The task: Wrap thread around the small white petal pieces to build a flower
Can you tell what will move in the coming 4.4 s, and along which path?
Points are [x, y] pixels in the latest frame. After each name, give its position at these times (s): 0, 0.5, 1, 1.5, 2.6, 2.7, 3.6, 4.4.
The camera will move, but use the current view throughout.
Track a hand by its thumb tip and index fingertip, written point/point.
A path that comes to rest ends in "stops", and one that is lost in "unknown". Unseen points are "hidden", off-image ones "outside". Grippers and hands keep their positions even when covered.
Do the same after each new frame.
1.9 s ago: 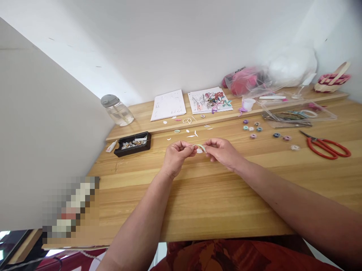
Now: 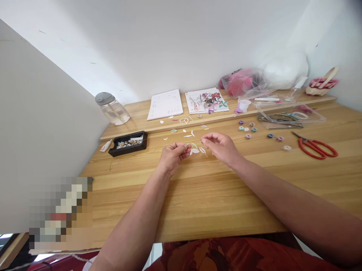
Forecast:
thin green thread-wrapped petal piece: [193, 145] [190, 140] [193, 144] [196, 145] [190, 138] [191, 139] [193, 142] [194, 143]
right hand: [201, 140]/[202, 141] [197, 150]/[196, 150] [198, 146]/[198, 145] [202, 140]/[201, 142] [201, 140]/[200, 142] [199, 144]/[199, 143] [197, 147]/[200, 148] [198, 148]/[200, 149]

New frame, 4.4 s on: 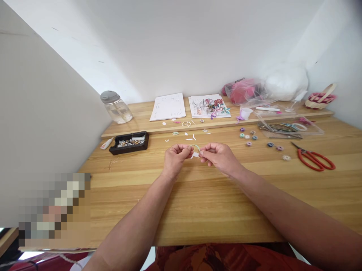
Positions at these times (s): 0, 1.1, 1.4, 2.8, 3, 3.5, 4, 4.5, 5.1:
left hand: [193, 146]/[190, 149] [195, 148]/[192, 150] [195, 148]/[193, 151] [199, 151]/[196, 154] [195, 148]/[192, 151] [199, 150]/[195, 153] [195, 148]/[193, 151] stops
right hand: [200, 152]/[201, 153] [201, 151]/[204, 153] [203, 153]/[205, 154] [203, 151]/[204, 155] [203, 146]/[202, 146] [202, 150]/[202, 152] [202, 149]/[202, 144] [200, 149]/[200, 145] [203, 148]/[202, 150]

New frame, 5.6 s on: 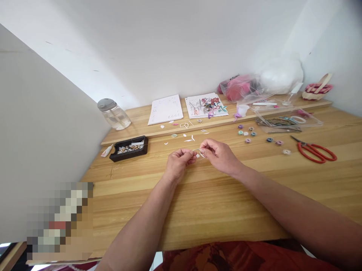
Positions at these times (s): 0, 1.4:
thin green thread-wrapped petal piece: [197, 151] [174, 140]
left hand: [195, 151]/[192, 154] [174, 142]/[173, 144]
right hand: [202, 149]/[203, 152] [199, 158]/[195, 161]

